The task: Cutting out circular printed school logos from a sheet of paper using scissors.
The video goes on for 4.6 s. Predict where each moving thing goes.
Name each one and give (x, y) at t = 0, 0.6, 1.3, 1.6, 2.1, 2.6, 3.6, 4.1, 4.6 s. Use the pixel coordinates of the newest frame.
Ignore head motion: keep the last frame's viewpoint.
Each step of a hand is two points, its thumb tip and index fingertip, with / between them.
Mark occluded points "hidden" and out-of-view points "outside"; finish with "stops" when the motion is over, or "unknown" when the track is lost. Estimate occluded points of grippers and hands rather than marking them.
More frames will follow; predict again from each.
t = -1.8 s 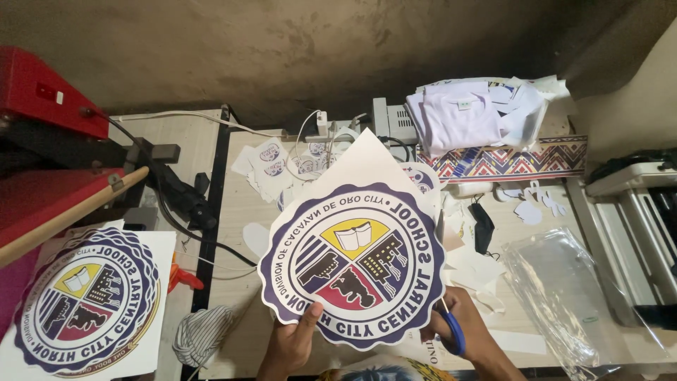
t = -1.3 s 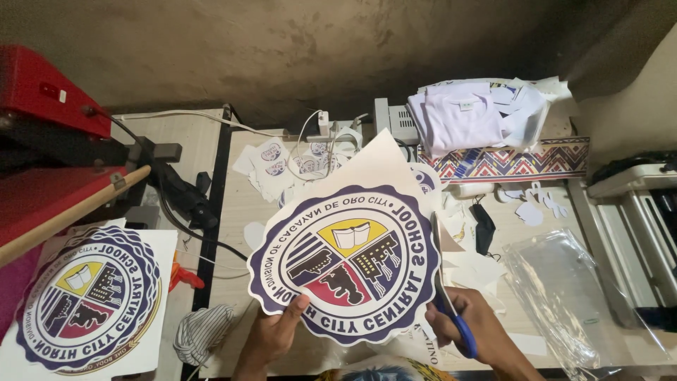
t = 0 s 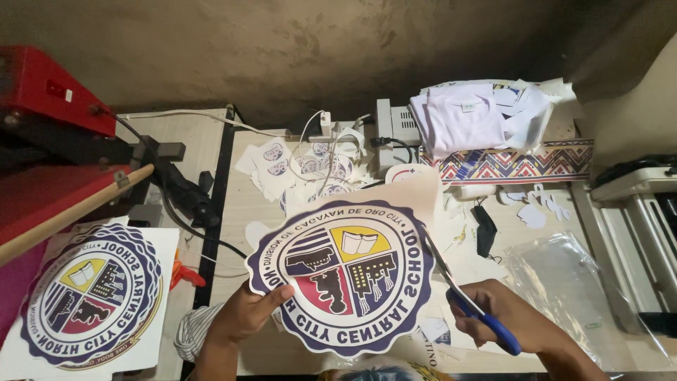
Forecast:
blue-handled scissors: (457, 291) (453, 297) (455, 316) (450, 291) (454, 291) (459, 292) (451, 295) (459, 312) (459, 291)
scalloped round school logo print: (342, 266) (350, 274) (360, 271) (353, 268) (339, 261) (334, 263) (353, 277) (358, 280) (346, 280)
left hand: (288, 289)/(301, 271) (297, 294)/(308, 274) (310, 299)/(319, 282) (299, 291)/(312, 279) (283, 273)/(296, 264) (274, 269)/(288, 264) (293, 282)/(306, 265) (301, 290)/(310, 270) (283, 283)/(297, 271)
right hand: (456, 326)/(474, 323) (444, 329)/(442, 321) (424, 308)/(418, 300) (434, 306)/(431, 313) (449, 320)/(464, 327) (460, 324)/(475, 325) (442, 318)/(433, 315) (439, 315)/(425, 309) (455, 320)/(473, 324)

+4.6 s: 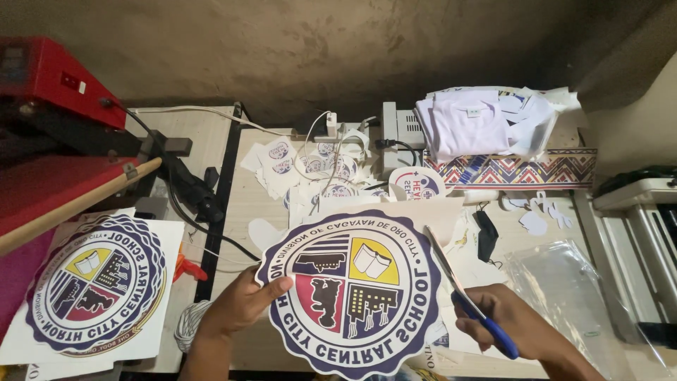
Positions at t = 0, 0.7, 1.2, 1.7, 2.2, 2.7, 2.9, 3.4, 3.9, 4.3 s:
blue-handled scissors: (460, 294) (465, 293) (445, 294) (443, 289) (441, 291) (444, 291) (443, 291) (440, 292) (446, 316) (447, 312)
scalloped round school logo print: (348, 279) (334, 262) (352, 221) (356, 242) (349, 253) (347, 251) (346, 253) (348, 260) (359, 265) (359, 260)
left hand: (286, 280)/(300, 269) (227, 261)/(275, 231) (315, 270)/(310, 239) (321, 268)/(327, 260) (303, 273)/(309, 263) (301, 269)/(307, 260) (301, 272)/(307, 261) (306, 282)/(313, 272) (322, 295)/(326, 283) (322, 293)/(327, 283)
right hand: (455, 323)/(473, 327) (470, 326)/(485, 330) (432, 319)/(442, 323) (431, 312)/(441, 318) (431, 319)/(434, 318) (439, 324)/(443, 320) (442, 327)/(444, 323) (430, 316)/(439, 325) (416, 312)/(415, 313) (422, 308)/(421, 311)

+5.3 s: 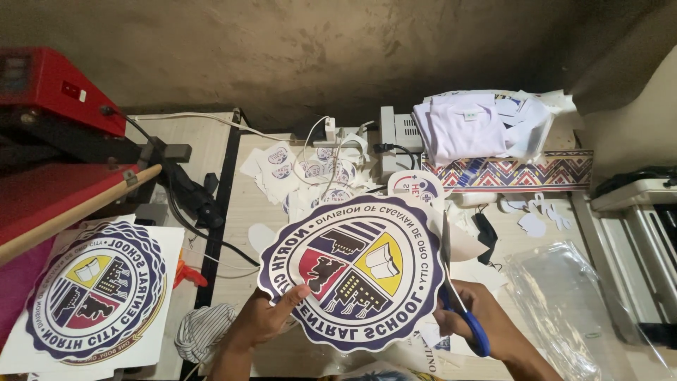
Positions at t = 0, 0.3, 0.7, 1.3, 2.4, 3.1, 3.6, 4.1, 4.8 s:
blue-handled scissors: (450, 286) (456, 288) (465, 292) (455, 292) (455, 308) (464, 295) (469, 293) (461, 292) (460, 299)
scalloped round school logo print: (350, 266) (347, 266) (342, 270) (348, 276) (360, 280) (341, 279) (338, 278) (345, 288) (353, 296)
left hand: (304, 287)/(306, 276) (297, 285)/(302, 273) (289, 282)/(295, 270) (296, 286)/(303, 282) (309, 296)/(315, 285) (286, 284)/(293, 270) (283, 281)/(291, 266) (293, 284)/(303, 264) (303, 291)/(313, 272)
right hand: (435, 313)/(438, 314) (451, 320)/(465, 321) (471, 328)/(485, 326) (451, 336)/(463, 324) (434, 317)/(425, 311) (464, 325)/(485, 329) (474, 328)/(489, 330) (462, 328)/(478, 320) (453, 332)/(458, 324)

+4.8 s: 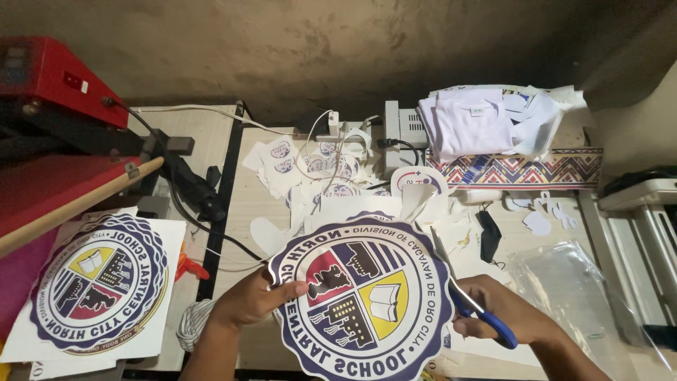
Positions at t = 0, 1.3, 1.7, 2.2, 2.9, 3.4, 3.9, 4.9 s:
blue-handled scissors: (462, 295) (468, 291) (475, 292) (474, 284) (446, 253) (431, 247) (428, 224) (444, 213)
scalloped round school logo print: (355, 290) (351, 295) (348, 300) (351, 278) (381, 277) (357, 240) (389, 264) (344, 246)
left hand: (305, 284)/(316, 266) (298, 287)/(308, 272) (295, 287)/(305, 267) (301, 275)/(308, 265) (327, 285)/(335, 280) (349, 296)/(350, 281) (345, 286)/(353, 282) (306, 282)/(317, 285)
right hand: (455, 328)/(459, 321) (471, 324)/(488, 326) (488, 331)/(498, 325) (473, 321)/(485, 319) (426, 278)/(429, 279) (414, 262)/(410, 268) (420, 247)/(418, 239) (430, 223)/(426, 226)

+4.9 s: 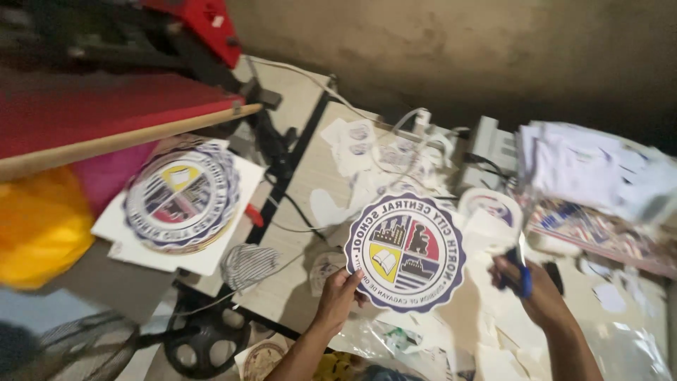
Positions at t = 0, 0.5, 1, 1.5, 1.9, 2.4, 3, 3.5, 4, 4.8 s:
blue-handled scissors: (520, 258) (501, 284) (486, 304) (512, 327) (498, 326) (492, 326) (526, 330) (504, 300) (549, 305) (514, 311)
scalloped round school logo print: (404, 252) (203, 190) (193, 196) stops
square paper sheet with school logo: (408, 249) (408, 249) (408, 249) (408, 249) (462, 262) (472, 261) (465, 207) (449, 239) (471, 269) (421, 226)
left hand: (360, 271)/(367, 278) (206, 230)/(210, 223) (276, 231)/(282, 222) (405, 249)/(395, 235) (417, 243)/(403, 230) (421, 257)/(422, 255) (379, 213)/(383, 217) (376, 283)/(376, 263) (349, 251)/(387, 261) (383, 268)/(381, 263)

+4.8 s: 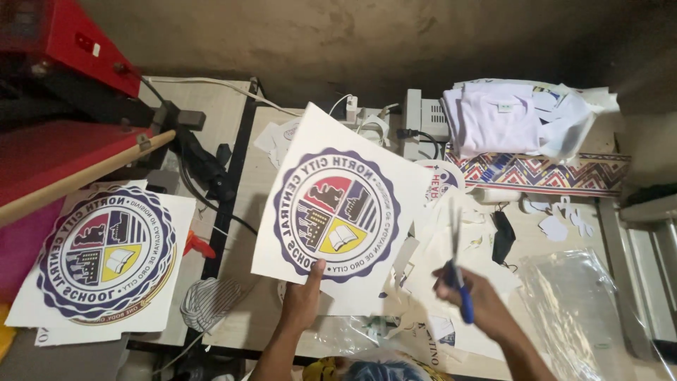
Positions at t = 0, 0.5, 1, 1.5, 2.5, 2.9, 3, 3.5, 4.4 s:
blue-handled scissors: (456, 265) (425, 282) (429, 286) (434, 286) (441, 287) (447, 296) (448, 298) (447, 308) (443, 282)
square paper sheet with school logo: (334, 216) (342, 222) (343, 224) (342, 226) (347, 235) (351, 241) (352, 244) (354, 249) (348, 238)
left hand: (324, 262)/(325, 257) (327, 270)/(331, 263) (329, 275)/(331, 266) (329, 274)/(331, 265) (339, 289)/(347, 285) (355, 299)/(361, 296) (356, 301)/(361, 294) (364, 306)/(365, 300) (345, 292)/(346, 281)
right hand: (439, 287)/(439, 276) (409, 312)/(412, 310) (417, 310)/(419, 315) (426, 313)/(429, 318) (425, 312)/(424, 308) (423, 307)/(418, 300) (423, 305)/(419, 299) (411, 301)/(409, 290) (426, 296)/(423, 302)

